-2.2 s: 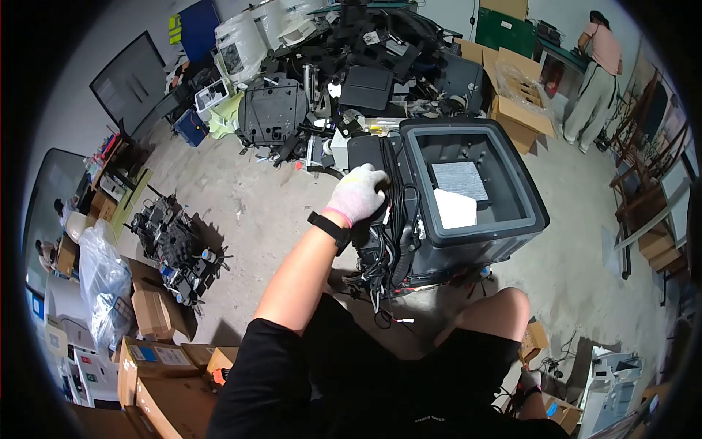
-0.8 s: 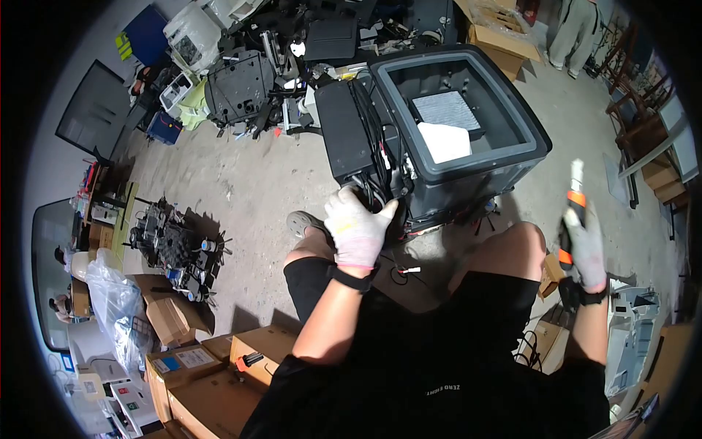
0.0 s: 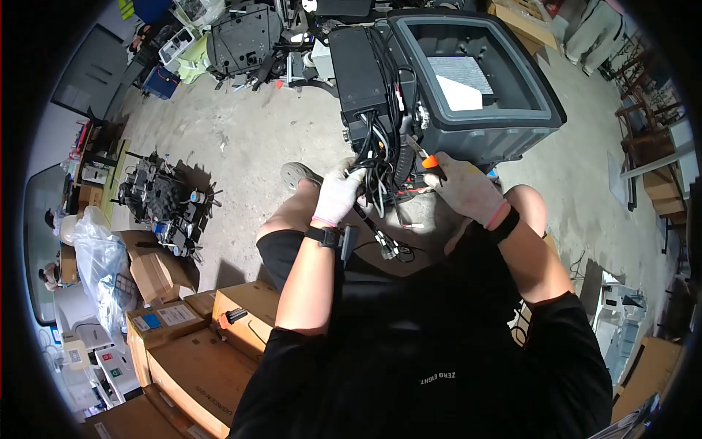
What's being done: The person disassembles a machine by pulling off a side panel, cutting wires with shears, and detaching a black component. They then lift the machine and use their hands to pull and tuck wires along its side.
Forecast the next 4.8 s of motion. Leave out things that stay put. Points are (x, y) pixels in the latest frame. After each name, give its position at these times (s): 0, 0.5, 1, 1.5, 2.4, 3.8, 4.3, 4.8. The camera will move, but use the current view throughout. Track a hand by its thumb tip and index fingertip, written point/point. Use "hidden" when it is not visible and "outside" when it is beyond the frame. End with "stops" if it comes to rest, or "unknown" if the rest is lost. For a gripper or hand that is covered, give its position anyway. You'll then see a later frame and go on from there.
orange and black utility knife: (433, 168) (432, 178) (422, 186) (404, 199) (410, 219) (420, 220) (417, 219) (415, 216)
left hand: (362, 169)/(362, 161) (345, 182)/(343, 174) (369, 194)/(367, 186) (360, 203)/(366, 201) (376, 210)/(387, 209) (386, 205)/(388, 199) (388, 203)/(389, 200) (388, 199)/(389, 198)
right hand: (428, 179)/(433, 165) (427, 190)/(430, 176) (415, 196)/(418, 182) (396, 209)/(401, 196) (404, 228)/(408, 217) (418, 228)/(420, 218) (411, 226)/(419, 221) (410, 224)/(418, 217)

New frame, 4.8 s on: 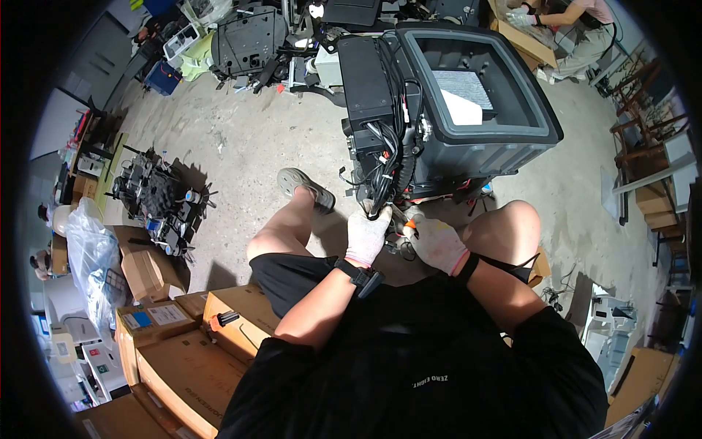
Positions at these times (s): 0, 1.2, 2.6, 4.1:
orange and black utility knife: (414, 226) (429, 204) (410, 237) (438, 198)
bundle of black cables: (381, 182) (384, 186) (383, 192) (390, 200)
left hand: (388, 208)/(388, 207) (383, 218)/(384, 198) (387, 234)/(401, 224) (399, 234)/(414, 229)
right hand: (409, 234)/(416, 226) (419, 209)/(426, 206) (407, 244)/(412, 234) (427, 195)/(427, 195)

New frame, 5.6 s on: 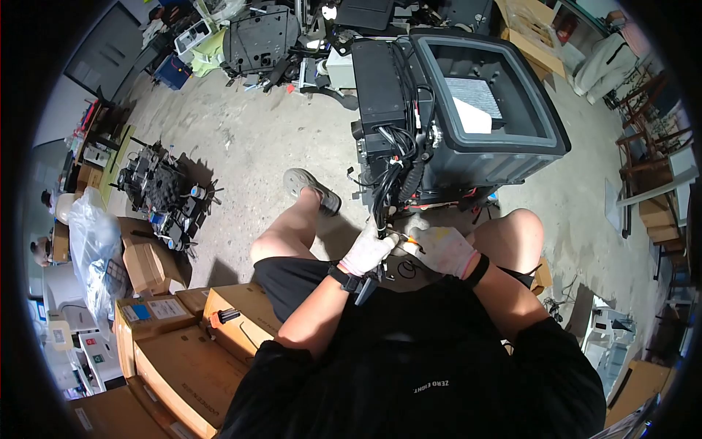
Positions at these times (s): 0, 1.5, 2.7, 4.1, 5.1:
orange and black utility knife: (415, 243) (442, 207) (417, 225) (447, 203) (442, 200)
bundle of black cables: (387, 193) (382, 192) (392, 182) (392, 177) (393, 188)
left hand: (394, 238)/(393, 206) (372, 215)/(390, 221) (385, 199)/(389, 191) (384, 194)/(387, 186) (429, 221)/(423, 220)
right hand: (412, 250)/(418, 239) (431, 202)/(435, 207) (406, 230)/(414, 224) (438, 192)/(438, 198) (421, 202)/(421, 196)

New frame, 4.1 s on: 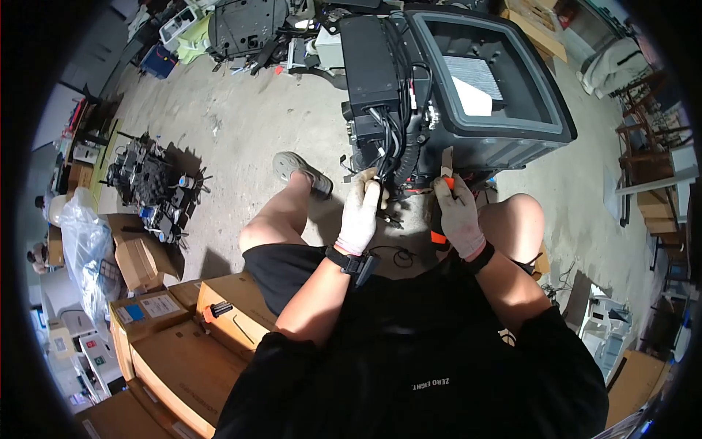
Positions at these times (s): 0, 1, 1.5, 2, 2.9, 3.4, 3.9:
orange and black utility knife: (445, 191) (440, 189) (451, 177) (422, 213) (431, 198) (429, 198) (450, 192)
left hand: (376, 181)/(380, 172) (426, 210)/(419, 209) (386, 192)/(379, 182) (385, 169)/(382, 161) (379, 160)/(376, 163) (397, 202)/(388, 198) (314, 165)/(311, 164)
right hand: (436, 179)/(435, 186) (417, 190)/(418, 183) (433, 175)/(440, 167) (406, 221)/(410, 203) (410, 194)/(405, 188) (413, 187)/(407, 185) (434, 176)/(430, 176)

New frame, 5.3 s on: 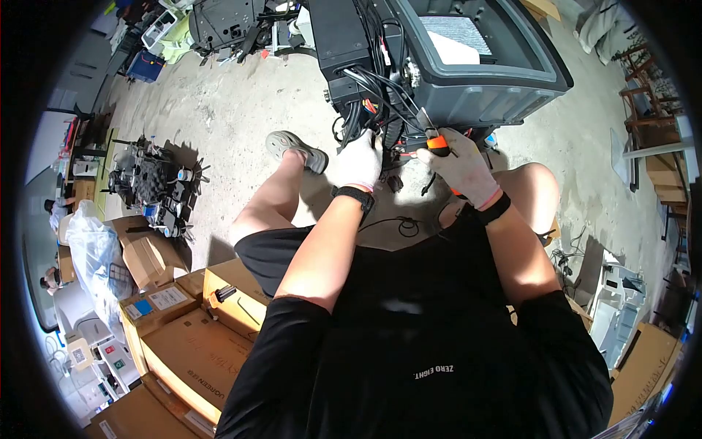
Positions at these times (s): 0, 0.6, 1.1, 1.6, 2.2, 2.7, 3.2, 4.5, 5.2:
orange and black utility knife: (441, 149) (441, 147) (426, 171) (418, 189) (480, 142) (460, 141) (457, 140) (413, 179) (411, 172)
bundle of black cables: (371, 112) (368, 122) (374, 116) (375, 114) (355, 119) (355, 117) (359, 122) stops
left hand: (378, 138)/(370, 136) (384, 188)/(388, 178) (400, 142)/(395, 139) (377, 134)/(399, 134) (323, 145)/(304, 130) (337, 143)/(319, 127) (375, 187)/(360, 173) (391, 145)/(367, 134) (378, 152)/(376, 153)
right hand: (422, 155)/(432, 135) (421, 151)/(431, 134) (410, 185)/(414, 174) (407, 202)/(413, 190) (461, 129)/(466, 127) (437, 138)/(442, 135) (439, 133)/(443, 132) (397, 164)/(409, 164) (398, 156)/(403, 168)

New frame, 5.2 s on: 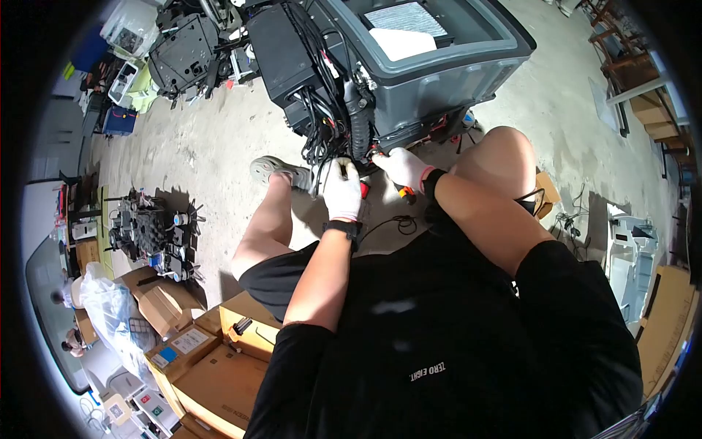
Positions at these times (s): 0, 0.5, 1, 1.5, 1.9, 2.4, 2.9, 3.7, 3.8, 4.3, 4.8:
orange and black utility knife: (392, 175) (389, 174) (395, 170) (426, 174) (426, 166) (429, 164) (426, 159) (423, 169) (422, 168) (419, 167) (419, 161)
bundle of black cables: (327, 134) (329, 144) (330, 143) (320, 145) (318, 144) (316, 152) (315, 150) (312, 155) (312, 155) (306, 166) (312, 149)
left hand: (353, 163)/(352, 163) (389, 164)/(394, 165) (399, 163)/(392, 163) (363, 146)/(369, 148) (373, 147)/(371, 143) (361, 175)/(351, 174) (325, 177)/(345, 169) (366, 125)/(340, 109) (365, 112)/(340, 96) (308, 89)/(323, 92) (235, 53)/(222, 61)
right hand: (374, 161)/(383, 171) (371, 167)/(383, 167) (376, 172)/(385, 167) (417, 178)/(417, 174) (414, 164)/(415, 164) (420, 160)/(421, 162) (413, 159)/(422, 157) (408, 170)/(418, 165) (409, 171)/(420, 165) (407, 177)/(411, 170) (408, 161)/(417, 157)

